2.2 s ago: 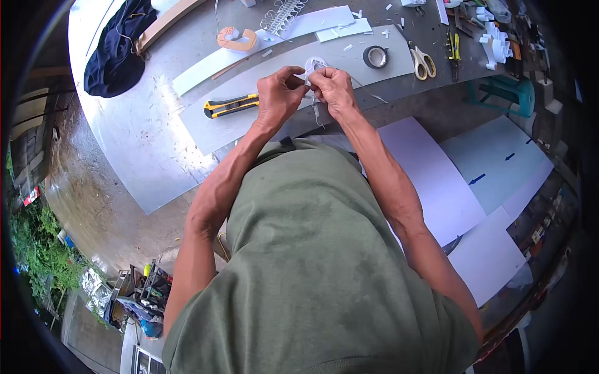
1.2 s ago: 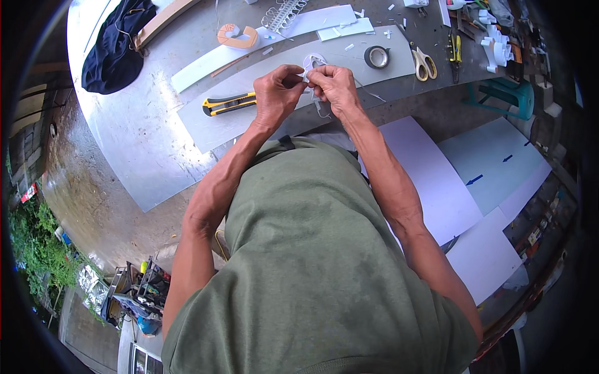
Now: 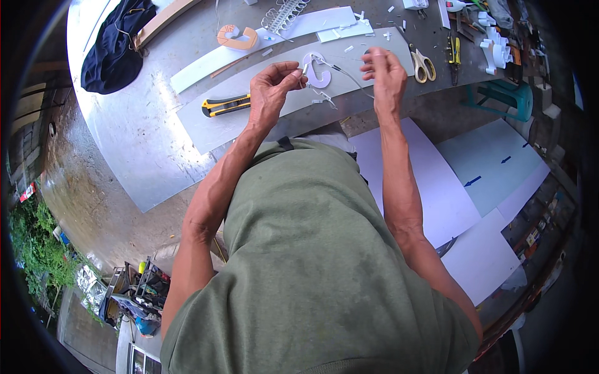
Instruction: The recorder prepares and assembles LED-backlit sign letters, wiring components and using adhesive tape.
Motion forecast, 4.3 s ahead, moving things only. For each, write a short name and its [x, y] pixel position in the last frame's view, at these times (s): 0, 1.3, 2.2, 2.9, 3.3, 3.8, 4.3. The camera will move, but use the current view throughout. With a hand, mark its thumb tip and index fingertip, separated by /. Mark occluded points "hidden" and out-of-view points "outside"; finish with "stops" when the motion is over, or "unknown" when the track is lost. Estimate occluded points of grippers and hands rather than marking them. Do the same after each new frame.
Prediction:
white C-shaped letter backing: [317, 72] [320, 72] [320, 73] [320, 75] [326, 83] [319, 80] [316, 83]
left hand: [299, 73]/[297, 66] [305, 80]/[309, 61] [300, 73]/[307, 65] [302, 75]/[306, 70] stops
right hand: [373, 51]/[369, 50] [320, 76]/[318, 81] [317, 75]/[316, 80] [314, 85]/[318, 80] [331, 100]/[330, 96] [318, 92]/[318, 88] [318, 90]/[320, 86]

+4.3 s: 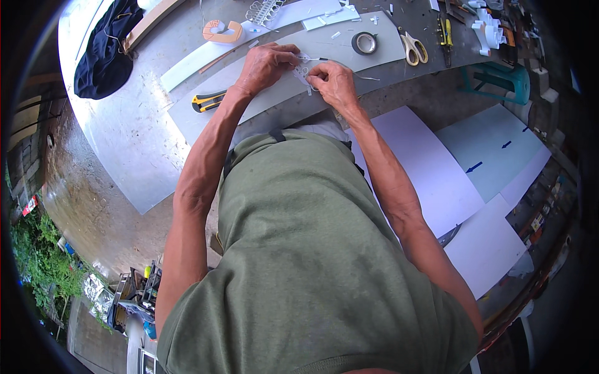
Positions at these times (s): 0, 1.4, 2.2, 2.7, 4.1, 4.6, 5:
white LED module string with wires: [302, 67] [296, 61] [296, 61] [297, 60] [298, 75] [298, 81] [299, 81]
left hand: [289, 67]/[296, 62] [288, 66]/[300, 45] [288, 66]/[300, 49] [295, 65]/[299, 47] [300, 82]/[297, 87] stops
right hand: [309, 78]/[311, 75] [299, 73]/[304, 72] [298, 74]/[303, 72] [299, 73]/[300, 71] [305, 94]/[310, 90] [299, 93]/[301, 96] [321, 73]/[322, 79]

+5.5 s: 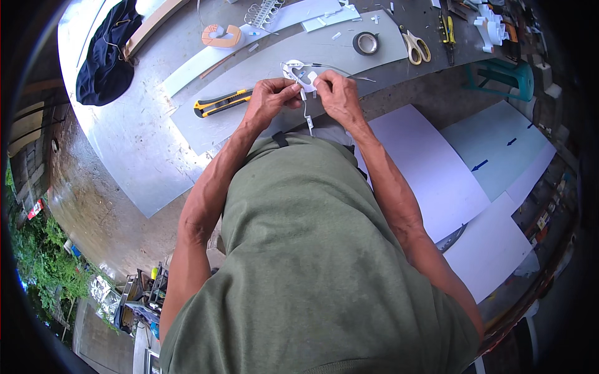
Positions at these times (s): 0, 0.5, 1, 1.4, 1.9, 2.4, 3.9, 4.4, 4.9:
left hand: [298, 85]/[301, 90] [296, 81]/[296, 90] [286, 94]/[282, 80] [284, 90]/[293, 75] [290, 92]/[296, 82] [290, 91]/[292, 88] [287, 91]/[295, 78] [289, 92]/[293, 85] [289, 91]/[292, 85]
right hand: [312, 82]/[315, 84] [326, 84]/[333, 70] [310, 92]/[312, 87] [302, 95]/[304, 91] [300, 96]/[303, 91] [302, 95]/[304, 89] [303, 93]/[304, 89] [303, 93]/[304, 88] [324, 91]/[319, 85]

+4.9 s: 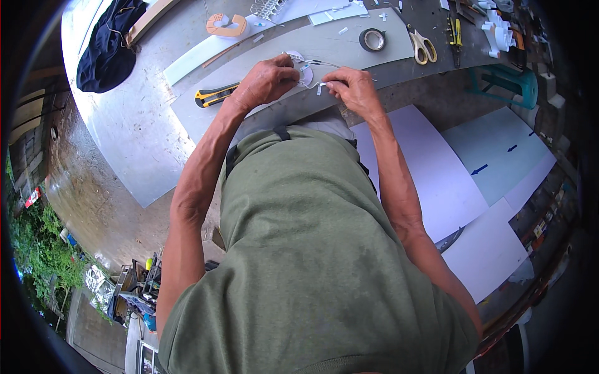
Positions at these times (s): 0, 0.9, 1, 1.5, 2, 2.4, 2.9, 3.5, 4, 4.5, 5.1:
left hand: [292, 84]/[296, 79] [293, 84]/[296, 78] [293, 85]/[296, 78] [291, 83]/[299, 69] [293, 85]/[302, 73] [293, 83]/[298, 75] [291, 83]/[295, 76] [292, 83]/[296, 78] [294, 82]/[295, 79] [295, 82]/[297, 78] [295, 81]/[296, 57]
right hand: [328, 86]/[324, 80] [312, 87]/[312, 75] [305, 90]/[306, 80] [305, 87]/[308, 84] [302, 86]/[305, 83] [300, 86]/[305, 83] [305, 91]/[308, 82] [307, 92]/[308, 87] [308, 92]/[308, 87] stops

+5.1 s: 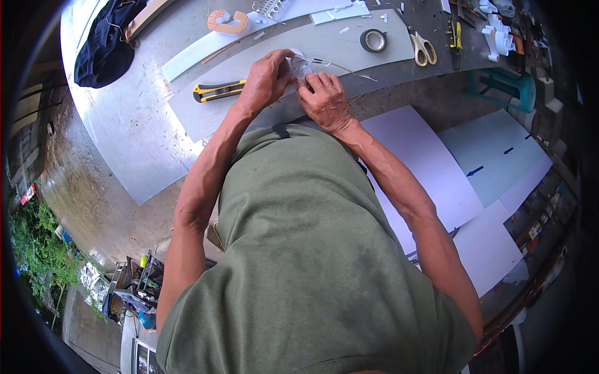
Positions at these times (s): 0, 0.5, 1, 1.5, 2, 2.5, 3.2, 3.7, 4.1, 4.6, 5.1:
white LED module string with wires: [301, 65] [300, 64] [305, 64] [311, 70] [309, 71] [303, 60] [295, 46] [289, 40] [289, 36] [296, 37] [292, 43]
white C-shaped letter backing: [301, 68] [300, 68] [305, 73] [310, 76] [305, 77] [299, 59] [290, 49] stops
cream-handled scissors: [420, 46] [420, 46] [420, 46] [420, 46] [420, 46] [420, 46] [418, 45] [370, 54] [341, 57] stops
left hand: [294, 80]/[295, 56] [293, 78]/[296, 62] [294, 76]/[297, 73] [296, 80]/[307, 68] [287, 84]/[305, 74] [309, 77]/[306, 70] [293, 55]/[292, 53] [278, 43]/[284, 39] [278, 38]/[284, 33] [291, 41]/[295, 37] unknown
right hand: [303, 94]/[302, 85] [309, 89]/[308, 80] [322, 86]/[318, 73] [324, 87]/[324, 82] [325, 82]/[325, 79] [323, 64]/[326, 65] [417, 54]/[423, 47] [376, 73]/[370, 69] [352, 74]/[351, 74] [343, 67]/[341, 71] [344, 69]/[343, 73]

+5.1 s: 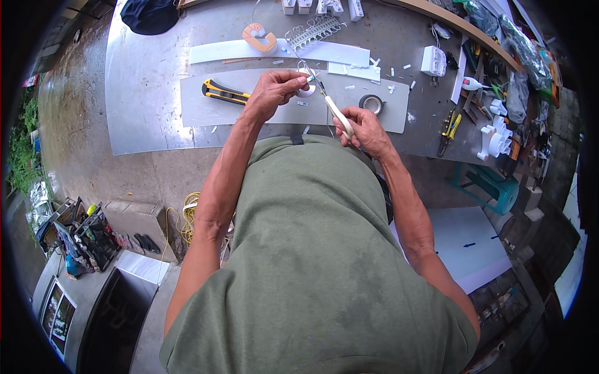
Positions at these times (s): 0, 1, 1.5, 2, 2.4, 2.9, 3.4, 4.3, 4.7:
white LED module string with wires: [303, 78] [293, 85] [295, 91] [296, 88] [297, 90] [296, 90] [297, 92] [292, 89] [289, 87]
white C-shaped letter backing: [306, 90] [306, 90] [306, 90] [306, 90] [306, 90] [306, 90] [306, 90] [306, 90] [283, 93]
cream-handled scissors: [332, 105] [399, 104] stops
right hand: [333, 119]/[332, 122] [332, 98]/[331, 93] [302, 97]/[304, 97] [299, 93]/[300, 96] [301, 95]/[300, 99] [301, 93]/[301, 99] [305, 99]/[304, 105] [304, 112]/[301, 104] [300, 106]/[298, 102]

